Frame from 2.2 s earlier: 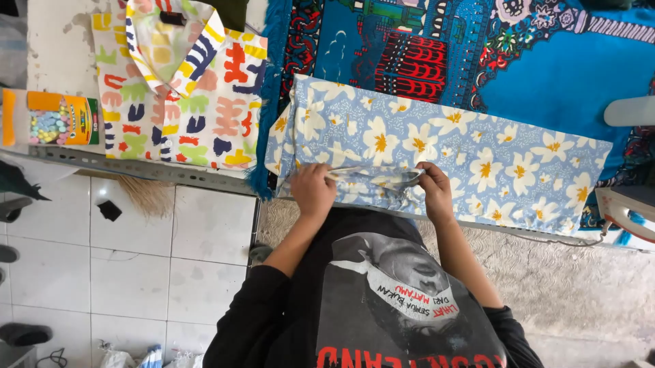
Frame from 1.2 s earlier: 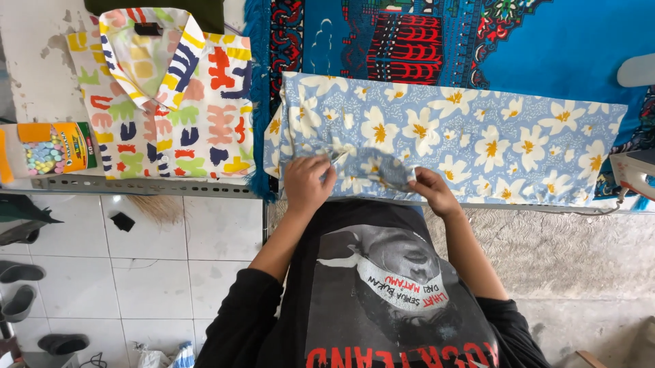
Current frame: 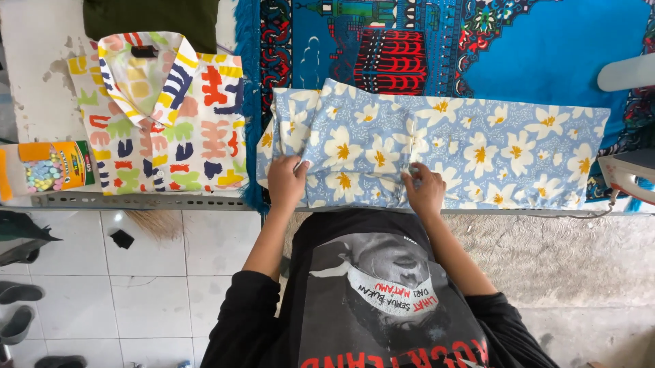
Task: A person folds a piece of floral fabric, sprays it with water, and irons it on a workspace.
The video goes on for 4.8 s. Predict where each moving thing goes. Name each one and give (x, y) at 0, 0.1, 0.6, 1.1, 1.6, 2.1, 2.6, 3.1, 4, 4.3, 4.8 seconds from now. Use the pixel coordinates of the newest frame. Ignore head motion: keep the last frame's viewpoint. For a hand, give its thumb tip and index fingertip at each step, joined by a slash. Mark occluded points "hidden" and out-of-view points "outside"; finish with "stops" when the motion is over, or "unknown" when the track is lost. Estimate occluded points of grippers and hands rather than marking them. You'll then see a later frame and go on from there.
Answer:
light blue floral fabric: (430, 149) (431, 149) (430, 153) (435, 151) (433, 151) (430, 147) (434, 147) (434, 145) (425, 146) (464, 142) (426, 143)
left hand: (308, 162)/(300, 160) (305, 160)/(297, 161) (290, 176)/(286, 178) (352, 178)/(352, 154) (310, 184)/(297, 163) (295, 196)/(289, 202) (280, 204)/(275, 207) (478, 163)/(482, 153) (585, 112)/(588, 106) (631, 108)/(631, 104) (452, 96)/(465, 90)
right hand: (402, 174)/(412, 166) (404, 179)/(408, 173) (406, 195)/(406, 184) (368, 160)/(380, 132) (410, 171)/(424, 147) (534, 204)/(550, 201) (562, 196)/(566, 206) (559, 189)/(591, 196) (586, 197)/(605, 198) (607, 197)/(634, 193) (473, 197)/(463, 186)

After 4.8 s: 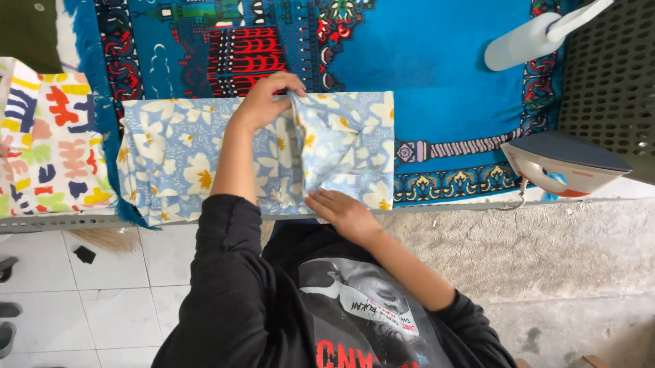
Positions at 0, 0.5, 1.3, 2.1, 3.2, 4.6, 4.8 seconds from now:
left hand: (294, 103)/(302, 95) (325, 197)/(318, 170) (314, 142)/(311, 127) (301, 132)/(297, 123) (290, 118)/(284, 117) (330, 185)/(322, 157) (328, 185)/(311, 155)
right hand: (322, 208)/(306, 199) (358, 202)/(371, 183) (359, 204)/(372, 178) (357, 206)/(370, 179) (382, 96)/(387, 97) (351, 189)/(358, 157) (349, 190)/(359, 156)

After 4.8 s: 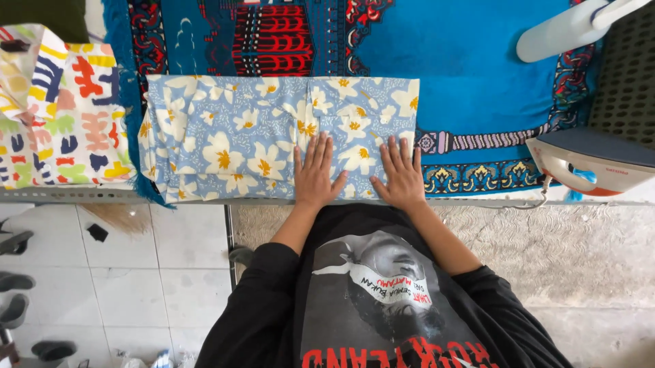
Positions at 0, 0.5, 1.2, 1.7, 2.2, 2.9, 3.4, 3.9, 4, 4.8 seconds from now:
white spray bottle: (565, 32) (565, 32) (565, 32) (565, 32) (565, 32) (504, 55) (401, 222) (370, 251) (363, 255) (369, 244)
left hand: (348, 170)/(332, 138) (345, 171)/(326, 139) (331, 107)/(321, 81) (330, 108)/(315, 78) (324, 104)/(311, 79) (320, 106)/(306, 81) (323, 105)/(309, 83) (307, 170)/(309, 151) (309, 186)/(317, 174) (275, 197)/(284, 176)
right hand: (368, 177)/(381, 143) (373, 180)/(389, 143) (380, 147)/(394, 115) (380, 118)/(402, 85) (571, 28)/(633, 50) (520, 28)/(555, 8) (388, 213)/(395, 200) (356, 245)/(356, 240) (350, 247)/(350, 240) (368, 227)/(373, 226)

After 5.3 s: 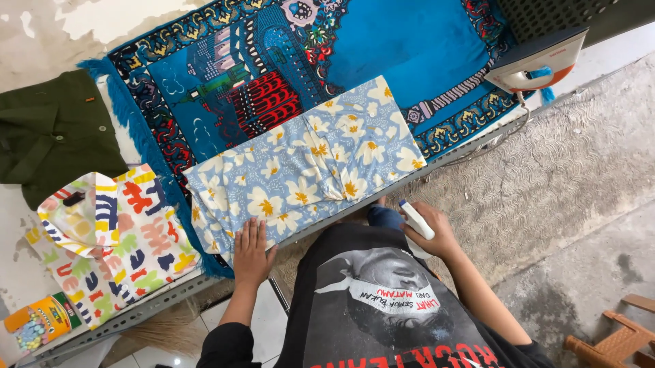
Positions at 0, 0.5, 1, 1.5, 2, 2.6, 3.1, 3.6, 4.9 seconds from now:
white spray bottle: (418, 227) (443, 234) (443, 201) (454, 169) (465, 93) (455, 71) stops
white and orange iron: (537, 63) (537, 63) (537, 63) (537, 63) (537, 63) (537, 63) (548, 62) (462, 149) (380, 159)
left hand: (277, 245)/(263, 220) (281, 241)/(263, 218) (321, 183)/(316, 173) (339, 141)/(330, 137) (333, 138)/(326, 141) (335, 140)/(329, 141) (356, 157)/(347, 143) (369, 179)/(358, 160) (372, 209)/(364, 199)
right hand: (401, 224)/(404, 216) (431, 226)/(432, 221) (436, 202)/(439, 195) (452, 165)/(451, 157) (465, 79)/(480, 59) (496, 113)/(534, 101) (542, 78)/(568, 64) (468, 153)/(476, 139) (391, 157)/(381, 151)

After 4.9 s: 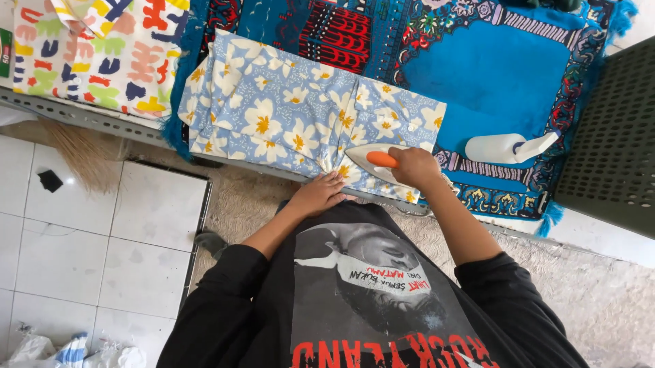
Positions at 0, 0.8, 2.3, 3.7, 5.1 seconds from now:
white and orange iron: (387, 164) (384, 180) (388, 157) (423, 162) (381, 134)
left hand: (345, 197)/(345, 184) (314, 174)/(313, 179) (341, 176)/(337, 179) (340, 179)/(337, 182) (335, 180)/(334, 180)
right hand: (396, 170)/(393, 159) (395, 190)/(387, 177) (395, 164)/(397, 154) (431, 167)/(435, 157) (387, 139)/(393, 132)

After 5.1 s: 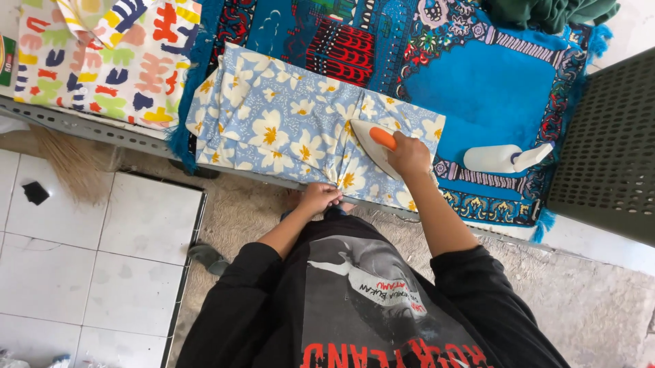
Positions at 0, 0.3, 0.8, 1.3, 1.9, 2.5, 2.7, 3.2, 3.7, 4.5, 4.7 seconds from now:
light blue floral fabric: (315, 127) (315, 124) (316, 127) (312, 127) (307, 128) (308, 127) (305, 127) (309, 131) (302, 132) (298, 126) (297, 126)
white and orange iron: (385, 146) (391, 185) (452, 191) (421, 101) (395, 96) (425, 119) (422, 123) (423, 121) (393, 108) (393, 109) (402, 113)
left hand: (340, 191)/(339, 191) (341, 190)/(340, 191) (341, 191)/(341, 192) (340, 191)/(339, 192) (342, 187)/(338, 195) (362, 120)/(355, 124) (364, 122)/(361, 124) (357, 127)/(354, 127) stops
right hand: (391, 151)/(396, 144) (403, 193)/(398, 184) (454, 200)/(459, 194) (434, 108)/(427, 95) (407, 97)/(405, 87) (441, 119)/(429, 109) (439, 125)/(426, 117) (443, 121)/(428, 114) (407, 109)/(404, 101) (409, 110)/(403, 103) (418, 117)/(409, 109)

